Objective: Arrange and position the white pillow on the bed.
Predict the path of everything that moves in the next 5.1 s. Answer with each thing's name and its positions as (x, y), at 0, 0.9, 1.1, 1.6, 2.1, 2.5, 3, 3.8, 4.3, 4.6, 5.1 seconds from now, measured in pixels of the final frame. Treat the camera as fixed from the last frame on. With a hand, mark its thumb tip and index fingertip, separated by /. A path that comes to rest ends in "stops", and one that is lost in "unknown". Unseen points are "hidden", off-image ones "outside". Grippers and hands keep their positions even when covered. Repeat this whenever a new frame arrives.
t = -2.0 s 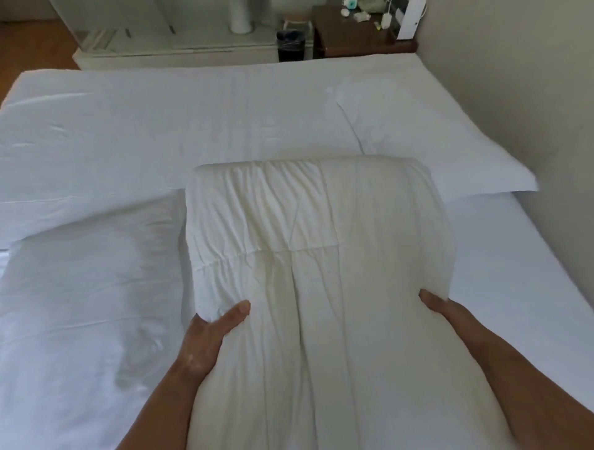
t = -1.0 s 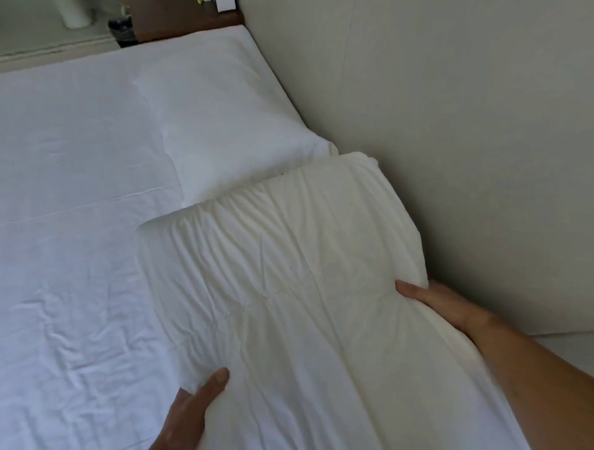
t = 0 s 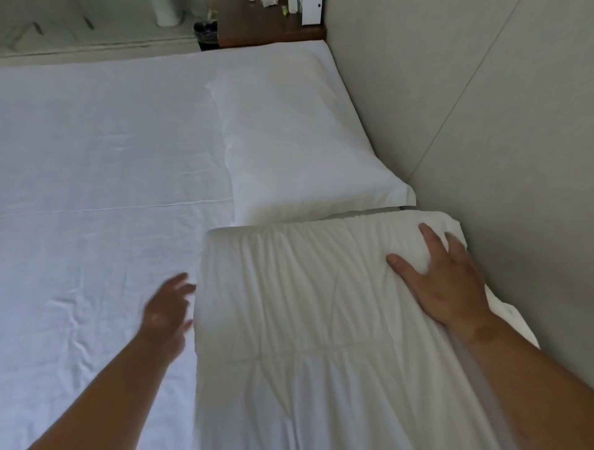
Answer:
folded white duvet: (339, 348) (362, 376) stops
white pillow: (297, 139) (297, 139) (297, 139) (297, 139) (297, 139) (297, 139) (299, 153) (331, 121) (324, 217) (322, 219) (418, 318)
left hand: (201, 279)/(210, 267) (353, 327)/(349, 278) (362, 340)/(351, 287) outside (290, 315)/(277, 261) (290, 223)/(252, 204) (279, 220)/(240, 209) (205, 111)/(203, 110) (215, 236)/(210, 286) (266, 218)/(219, 230) outside/(212, 249)
right hand: (393, 256)/(423, 227) (397, 351)/(410, 299) (438, 405)/(449, 341) outside (421, 319)/(437, 262) (365, 205)/(390, 182) (360, 201)/(390, 177) (495, 83)/(498, 120) (477, 210)/(492, 251) (397, 206)/(414, 204) outside

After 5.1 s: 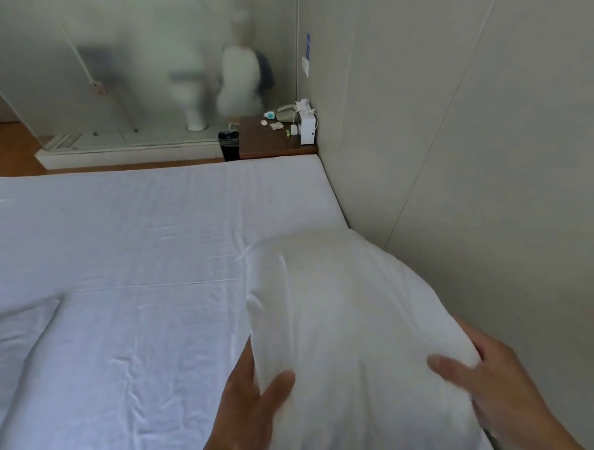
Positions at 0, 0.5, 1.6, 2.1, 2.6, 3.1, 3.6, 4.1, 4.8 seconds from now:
white pillow: (357, 357) (348, 398) outside outside outside stops
white pillow: (19, 348) (19, 348) (19, 348) (19, 348) (19, 348) (19, 348) (19, 348) (19, 348) outside
left hand: (299, 383)/(277, 325) (285, 381)/(245, 362) outside/(307, 425) outside/(300, 419) outside outside outside outside outside
right hand: (427, 372)/(428, 326) (406, 378)/(436, 353) outside/(461, 431) outside outside outside outside outside outside

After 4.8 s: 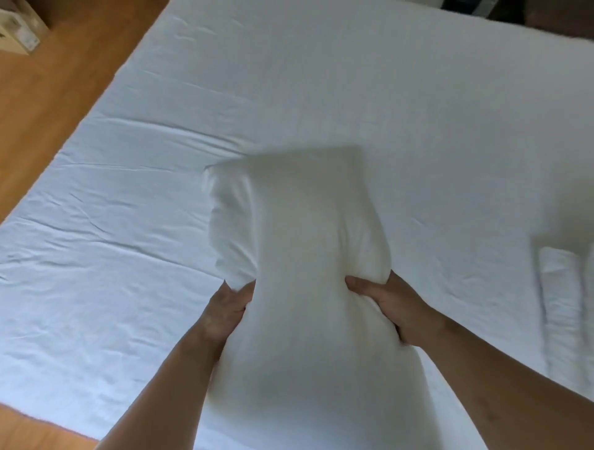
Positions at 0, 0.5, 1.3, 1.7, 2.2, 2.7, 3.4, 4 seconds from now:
white pillow: (306, 306) outside outside outside outside outside outside outside
left hand: (262, 279)/(267, 278) outside outside outside outside outside outside outside
right hand: (345, 282)/(347, 266) outside outside outside outside outside outside outside

